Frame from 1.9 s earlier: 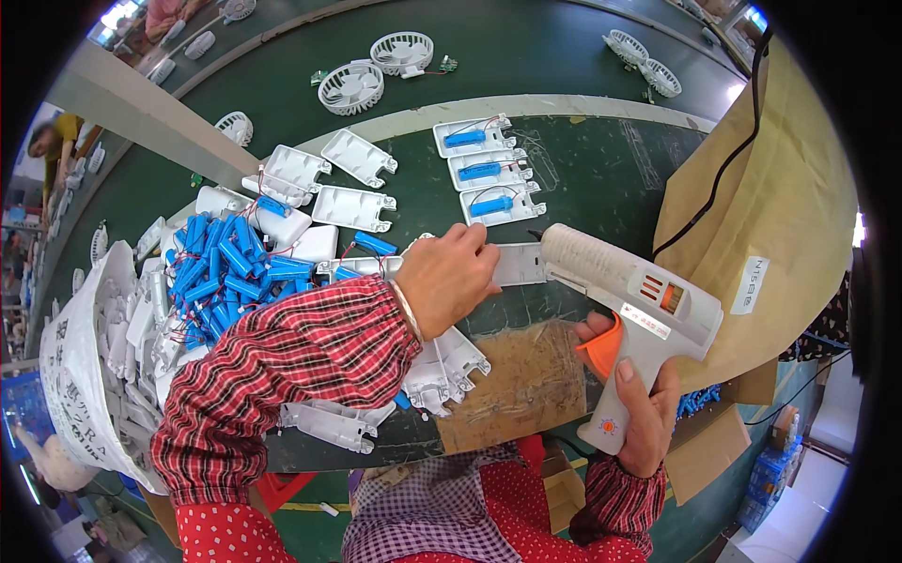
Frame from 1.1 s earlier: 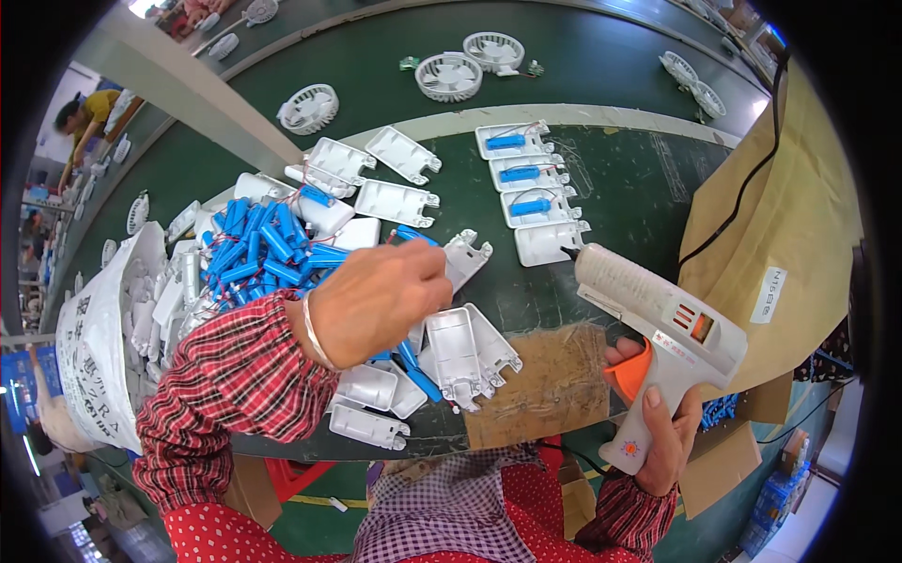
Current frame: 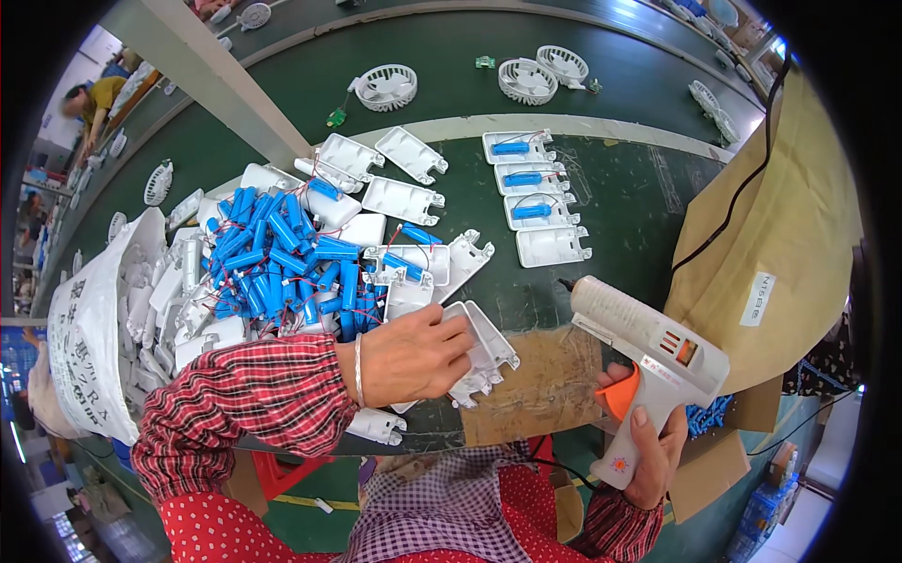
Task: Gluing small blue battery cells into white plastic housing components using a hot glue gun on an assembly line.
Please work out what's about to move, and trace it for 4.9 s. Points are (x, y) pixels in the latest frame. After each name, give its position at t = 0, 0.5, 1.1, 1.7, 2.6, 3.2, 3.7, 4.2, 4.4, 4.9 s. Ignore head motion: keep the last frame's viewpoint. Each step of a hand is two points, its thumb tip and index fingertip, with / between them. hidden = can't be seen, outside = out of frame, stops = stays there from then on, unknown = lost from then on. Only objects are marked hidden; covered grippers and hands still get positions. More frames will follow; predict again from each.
white hot glue gun with orange trigger: (657, 352) (660, 348) (654, 324) (631, 303) (656, 313) (650, 298) (653, 310) (658, 321) (658, 328) (682, 344)
white plastic housing: (467, 359) (481, 348) (481, 348) (481, 348) (481, 348) (481, 348) (481, 348) (481, 348) (488, 363) (516, 344)
white plastic housing: (488, 336) (488, 336) (488, 336) (488, 336) (488, 336) (488, 336) (488, 336) (488, 336) (488, 336) (504, 354)
blue battery cell with wires: (420, 235) (423, 238) (456, 188) (535, 194) (555, 238) (551, 246) stops
left hand: (440, 370)/(444, 358) (410, 254)/(413, 242) (455, 184)/(455, 174) (529, 201)/(527, 193) (549, 247)/(543, 230) (540, 252)/(537, 238) (540, 252)/(536, 239) (491, 318)/(507, 302) (463, 349)/(467, 342) (498, 319)/(511, 314)
right hand: (642, 413)/(648, 363) (643, 405)/(650, 356) (635, 373)/(639, 332) (614, 346)/(615, 320) (635, 353)/(638, 329) (631, 339)/(634, 317) (636, 350)/(640, 330) (645, 366)/(648, 328) (644, 374)/(649, 333) (667, 388)/(676, 345)

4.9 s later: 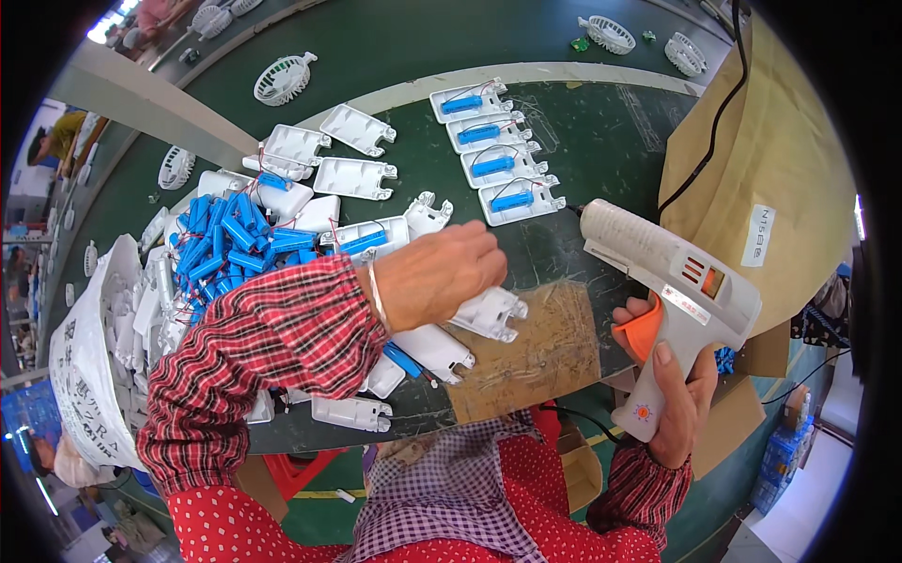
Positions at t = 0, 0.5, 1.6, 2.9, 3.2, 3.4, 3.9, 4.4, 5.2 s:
white hot glue gun with orange trigger: (678, 290) (687, 296) (624, 302) (644, 310) (647, 308) (646, 308) (643, 314) (637, 301) (636, 307)
white plastic housing: (486, 310) (496, 265) (522, 239) stops
white plastic housing: (479, 322) (530, 281) stops
blue battery cell with wires: (402, 360) (402, 360) (402, 360) hidden (439, 363) (490, 284) (523, 235) stops
left hand: (472, 285)/(485, 277) (468, 290)/(470, 279) (422, 266)/(427, 253) (404, 383)/(403, 371) (437, 354)/(420, 342) (488, 292)/(488, 264) (519, 248)/(517, 230) (511, 251)/(508, 234) (510, 247)/(507, 226)
right hand: (666, 341)/(672, 291) (673, 348)/(679, 300) (614, 352)/(615, 317) (632, 363)/(635, 319) (634, 364)/(637, 319) (634, 364)/(637, 319) (629, 370)/(636, 326) (622, 351)/(626, 318) (621, 360)/(625, 327)

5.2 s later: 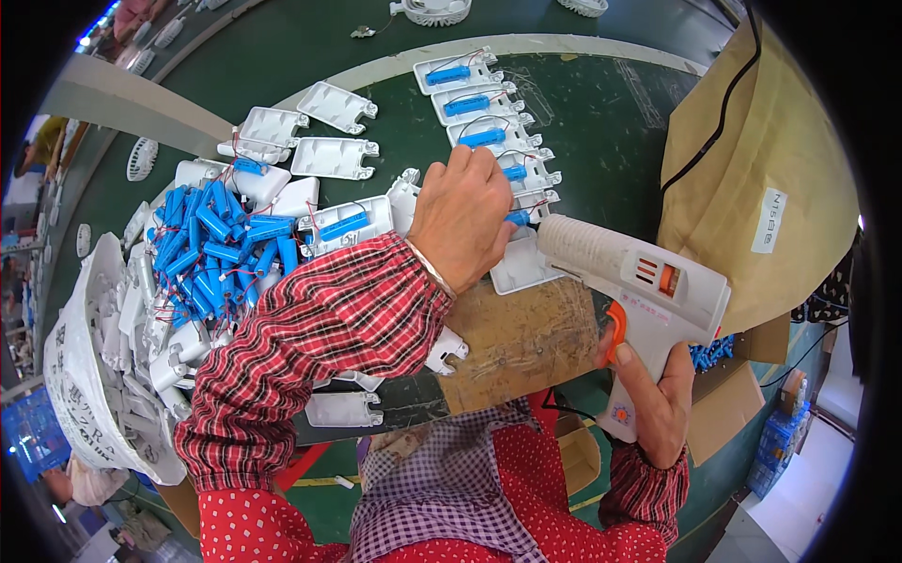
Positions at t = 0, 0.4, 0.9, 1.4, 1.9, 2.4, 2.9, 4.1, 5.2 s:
white hot glue gun with orange trigger: (641, 293) (658, 301) (662, 326) (690, 327) (618, 320) (642, 327) (661, 327) (673, 350) (668, 352)
white plastic housing: (444, 349) (444, 349) (498, 368) (553, 298) (547, 313) stops
blue battery cell with wires: hidden hidden (363, 318) (363, 318) (363, 318) (363, 318) hidden (355, 265) (453, 298)
left hand: (506, 227)/(503, 205) (438, 306)/(443, 289) (479, 365)/(477, 352) (549, 345)/(554, 316) (513, 424)/(516, 398) (473, 431)/(472, 406) (371, 317)/(370, 295) (331, 250)/(337, 222) (443, 319)/(467, 269)
right hand: (625, 349)/(629, 313) (642, 361)/(651, 306) (642, 386)/(650, 329) (670, 386)/(678, 334) (606, 383)/(603, 350) (625, 383)/(627, 350) (642, 384)/(648, 351) (656, 408)/(665, 351) (649, 415)/(659, 360)

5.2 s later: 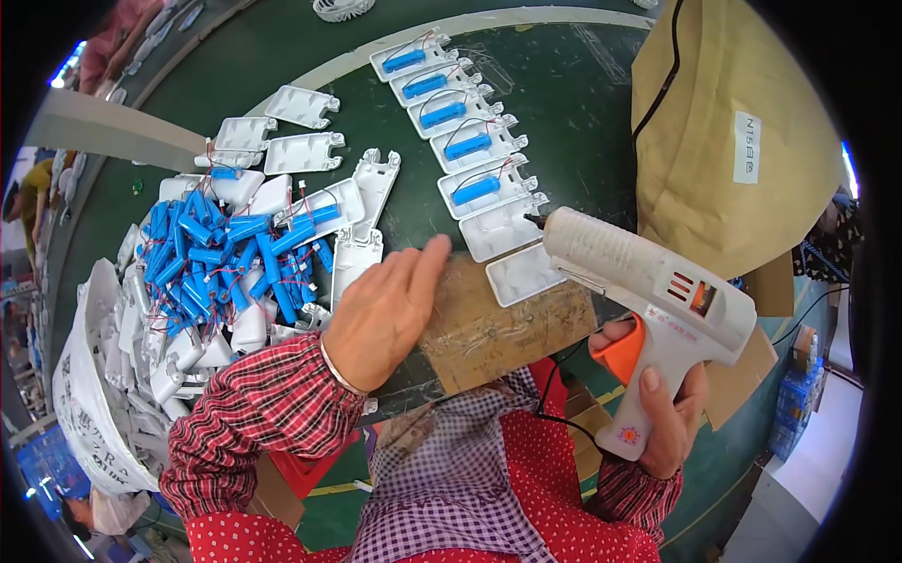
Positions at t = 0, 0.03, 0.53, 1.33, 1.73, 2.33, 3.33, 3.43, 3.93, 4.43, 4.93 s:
white hot glue gun with orange trigger: (662, 300) (662, 301) (655, 304) (644, 308) (628, 281) (634, 295) (624, 333) (618, 332) (646, 321) (660, 326) (651, 316)
blue battery cell with wires: (429, 273) (432, 274) (454, 261) (508, 224) (509, 226) (508, 222) (498, 225) stops
blue battery cell with wires: (292, 238) (292, 238) (292, 238) (292, 238) (292, 238) (292, 238) (292, 238) (292, 238) (292, 238) (301, 231) (309, 226)
left hand: (423, 297)/(439, 241) (421, 299)/(433, 244) (451, 276)/(449, 254) (492, 238)/(488, 220) (491, 238)/(484, 220) (492, 233)/(482, 219) (499, 309)/(497, 275) (498, 308)/(495, 274) (497, 306)/(489, 273) (347, 248)/(334, 234) (313, 203)/(301, 202)

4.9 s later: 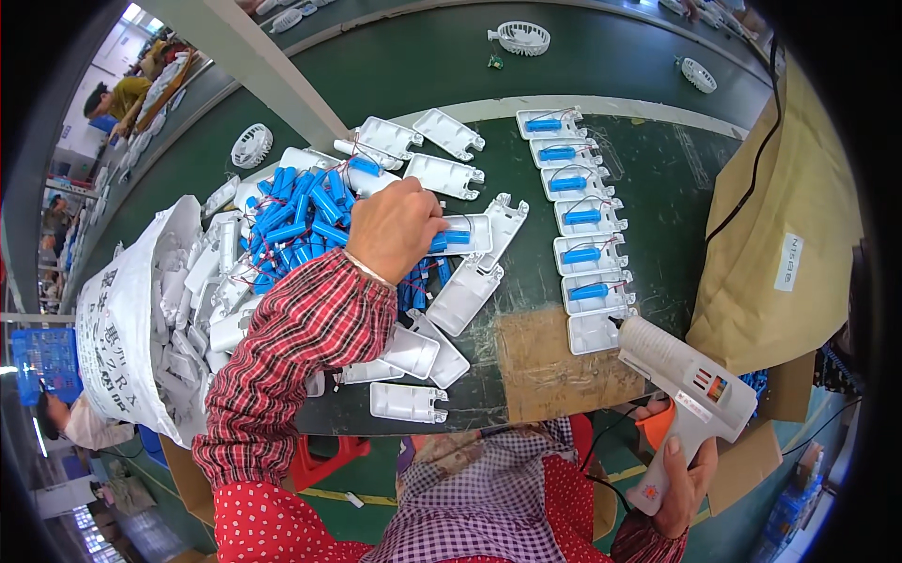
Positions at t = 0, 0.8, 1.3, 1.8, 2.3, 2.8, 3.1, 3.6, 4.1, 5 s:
white hot glue gun with orange trigger: (691, 390) (699, 401) (694, 412) (687, 404) (680, 397) (685, 400) (684, 410) (695, 416) (695, 423) (705, 438)
white plastic housing: (407, 350) (407, 350) hidden hidden hidden hidden hidden hidden (425, 353) (602, 368)
blue battery cell with wires: (431, 243) (459, 229) (597, 322) stops
left hand: (441, 225)/(429, 220) (431, 218)/(431, 218) (586, 333)/(593, 310) (583, 339)/(588, 323) (585, 337)/(586, 320) (586, 335)/(588, 325) (588, 336)/(588, 325) (508, 298)/(520, 283) (431, 387)/(429, 369) (555, 373)/(562, 363)
right hand: (673, 440)/(689, 398) (678, 452)/(697, 404) (676, 461)/(687, 415) unknown

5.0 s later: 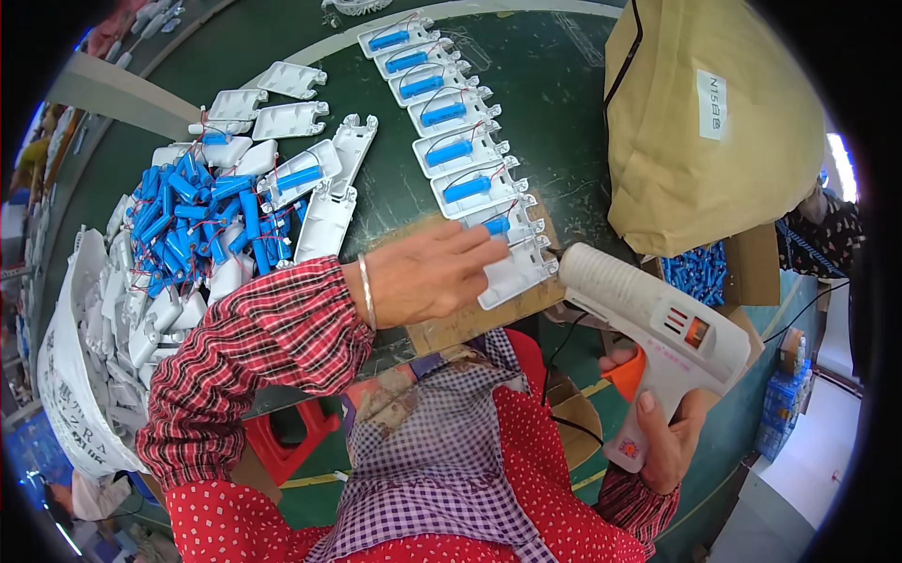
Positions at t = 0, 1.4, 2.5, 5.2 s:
white hot glue gun with orange trigger: (662, 331) (619, 323) (577, 237) (614, 260)
right hand: (646, 396)/(657, 337) (610, 382)/(614, 352) (645, 337)/(638, 313) (614, 355)/(586, 256)

